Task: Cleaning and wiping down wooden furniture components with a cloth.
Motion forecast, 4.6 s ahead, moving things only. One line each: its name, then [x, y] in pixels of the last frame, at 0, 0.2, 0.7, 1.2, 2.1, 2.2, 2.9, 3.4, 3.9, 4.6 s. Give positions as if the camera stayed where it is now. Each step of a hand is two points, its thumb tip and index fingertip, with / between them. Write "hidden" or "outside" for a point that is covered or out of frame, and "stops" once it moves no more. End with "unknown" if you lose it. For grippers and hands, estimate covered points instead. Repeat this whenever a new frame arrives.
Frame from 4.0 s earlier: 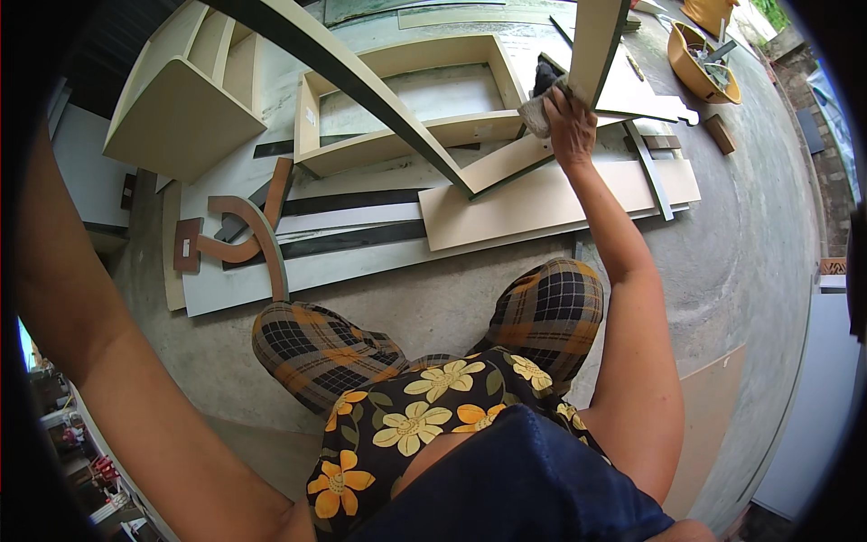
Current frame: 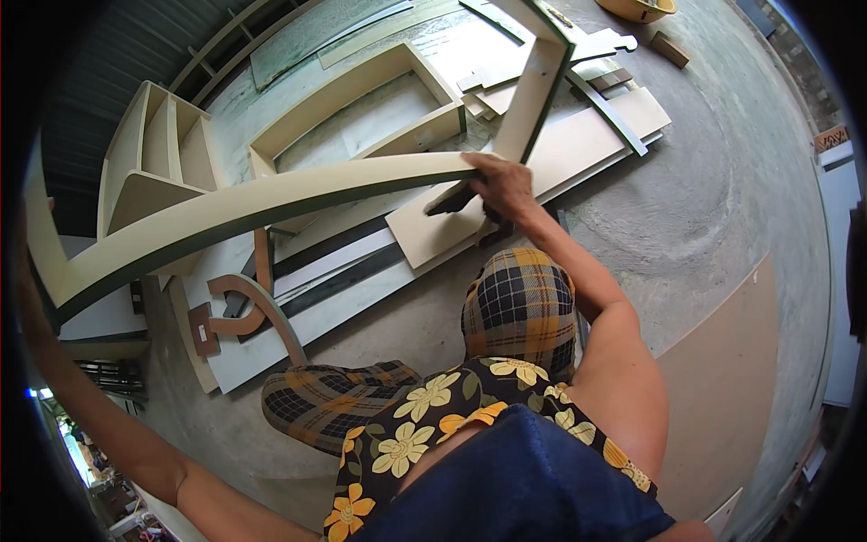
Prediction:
green-edged wooden frame: [298, 122] [359, 101] [457, 116] [423, 199] [446, 257] [449, 258] stops
plain beige wooden box frame: [355, 119] [355, 119] [355, 119] [355, 119] [355, 119] [355, 119] [355, 119] [355, 119] [355, 140] [373, 140]
grey and black wiping cloth: [458, 201] [546, 178] [625, 195] [583, 248] hidden hidden hidden hidden [542, 127] [486, 147]
right hand: [474, 180]/[466, 156] [565, 158]/[559, 136] [636, 164]/[628, 150] [581, 241]/[573, 227] [586, 281]/[586, 269] [588, 282]/[589, 271] [604, 282]/[605, 274] [615, 271]/[614, 264] [559, 81]/[547, 73] [456, 105]/[478, 91]

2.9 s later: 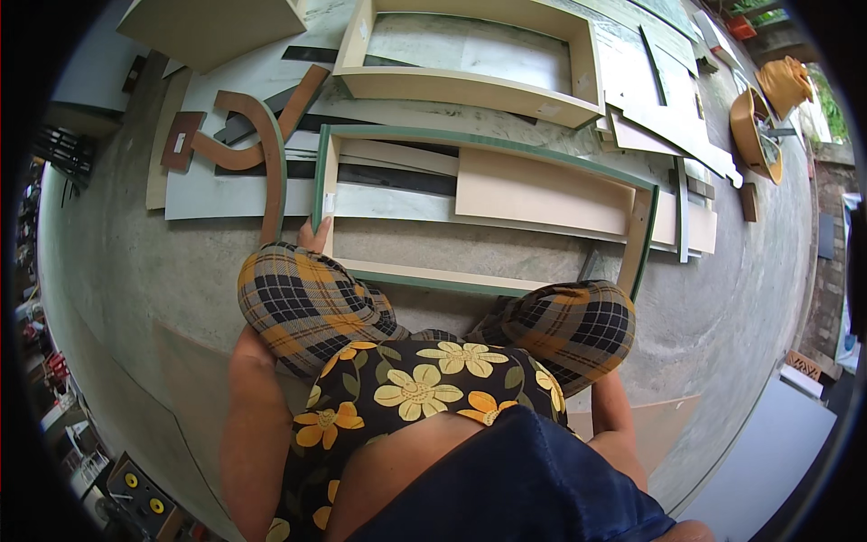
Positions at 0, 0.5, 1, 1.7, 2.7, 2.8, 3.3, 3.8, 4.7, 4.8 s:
plain beige wooden box frame: [467, 57] [467, 57] [464, 49] [469, 56] [435, 17] [424, 15] [418, 8] [424, 9] outside outside
grey and black wiping cloth: hidden hidden [674, 197] [581, 151] [576, 149] [566, 146] [569, 141] [568, 142] [577, 142] [578, 142]
left hand: [327, 218]/[323, 213] [285, 133]/[277, 130] [342, 54]/[329, 65] [360, 57]/[348, 55] outside outside outside outside unknown
right hand: [597, 326]/[599, 319] [606, 322]/[607, 315] [716, 186]/[709, 169] [586, 99]/[610, 105] [551, 99]/[561, 112] [534, 101]/[547, 115] [516, 106]/[532, 115] [515, 109]/[532, 115] [531, 100]/[545, 110] [538, 100]/[552, 108]

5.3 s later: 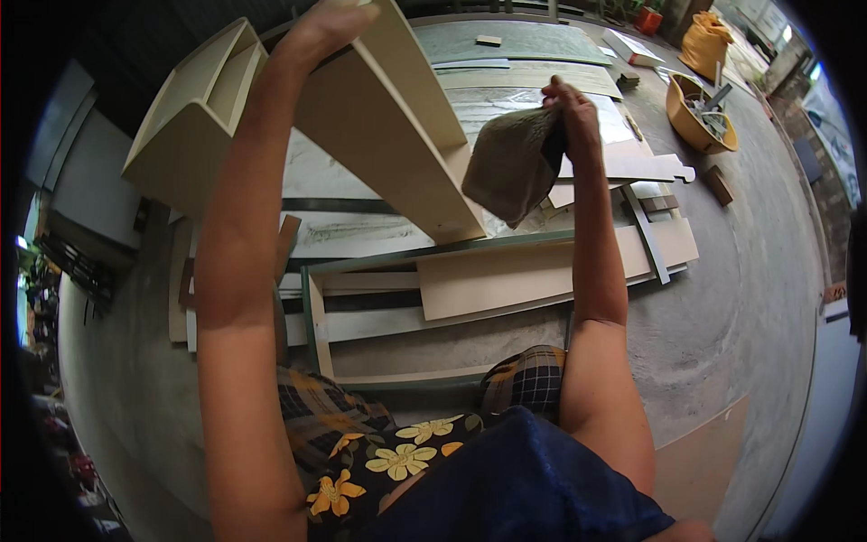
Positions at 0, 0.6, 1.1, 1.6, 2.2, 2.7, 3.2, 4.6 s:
plain beige wooden box frame: [393, 115] [417, 142] [423, 137] [421, 134] [422, 143] [425, 130] [409, 121] [420, 87]
grey and black wiping cloth: [515, 160] [418, 146] [472, 227] [418, 186] [456, 224] [410, 139] [426, 142] [421, 165]
left hand: [360, 18]/[362, 9] outside/[453, 4] [467, 6]/[441, 16] outside/[445, 10] outside/[437, 3] outside outside [436, 34]/[410, 11]
right hand: [555, 80]/[542, 92] [383, 107]/[355, 92] [438, 246]/[422, 243] [430, 196]/[406, 187] [454, 201]/[437, 200] [447, 146]/[450, 128] [452, 112]/[465, 94] [370, 102]/[381, 92]

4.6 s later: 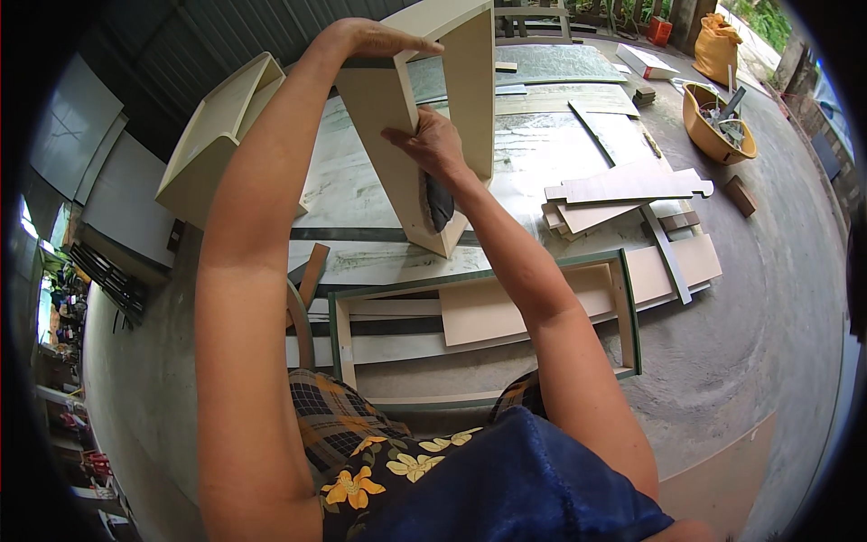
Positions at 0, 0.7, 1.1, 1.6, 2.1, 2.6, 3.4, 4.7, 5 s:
plain beige wooden box frame: [431, 119] [412, 131] [395, 150] [428, 135] [480, 143] [485, 143] [480, 140] [429, 137] [434, 132]
grey and black wiping cloth: [436, 194] [493, 87] [362, 66] [577, 24] [582, 26] [579, 27] [651, 50] [522, 106] [513, 86]
left hand: [439, 69]/[417, 45] [396, 90]/[352, 47] [347, 82]/[366, 54] [424, 134]/[362, 65] [481, 149]/[431, 56] [404, 70]/[374, 47] [390, 59]/[410, 71] [319, 79]/[342, 79] [317, 81]/[338, 80]
right hand: [385, 136]/[396, 125] [539, 15]/[551, 27] [321, 83]/[335, 30] outside [571, 6]/outside [572, 21]/[595, 3] [646, 17]/[670, 9] [511, 88]/[549, 54] [500, 40]/[526, 10]

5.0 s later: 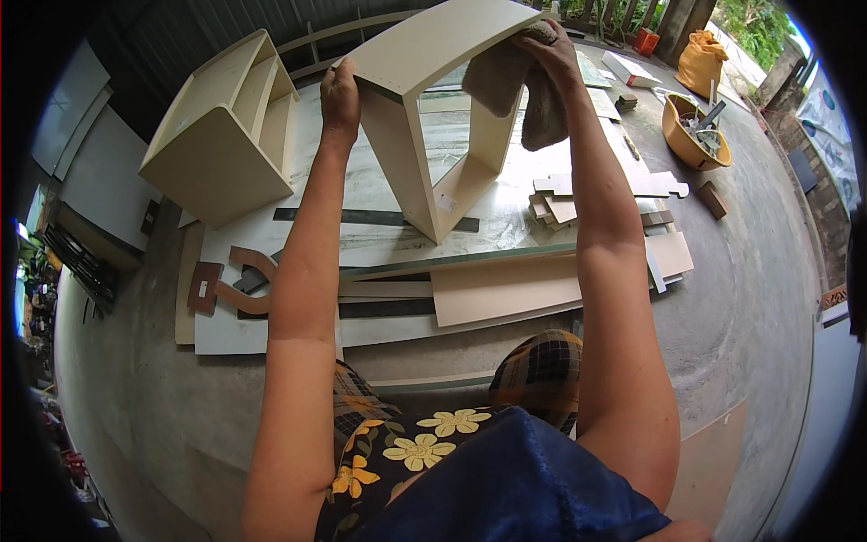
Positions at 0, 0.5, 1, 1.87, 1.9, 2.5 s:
plain beige wooden box frame: [444, 119] [422, 129] [396, 139] [389, 160] [386, 161] [382, 164]
grey and black wiping cloth: [518, 84] [510, 86] [478, 108] [312, 171] [312, 174] [319, 180]
left hand: [344, 57]/[360, 60] [304, 69]/[302, 71] [340, 112]/[310, 61] [313, 118]/[285, 71] [306, 123]/[279, 75] [318, 128]/[286, 80]
right hand: [512, 42]/[536, 18] [519, 43]/[538, 29] [466, 42]/[490, 27] [281, 184]/[294, 163] [289, 188]/[300, 168] [296, 183]/[314, 150]

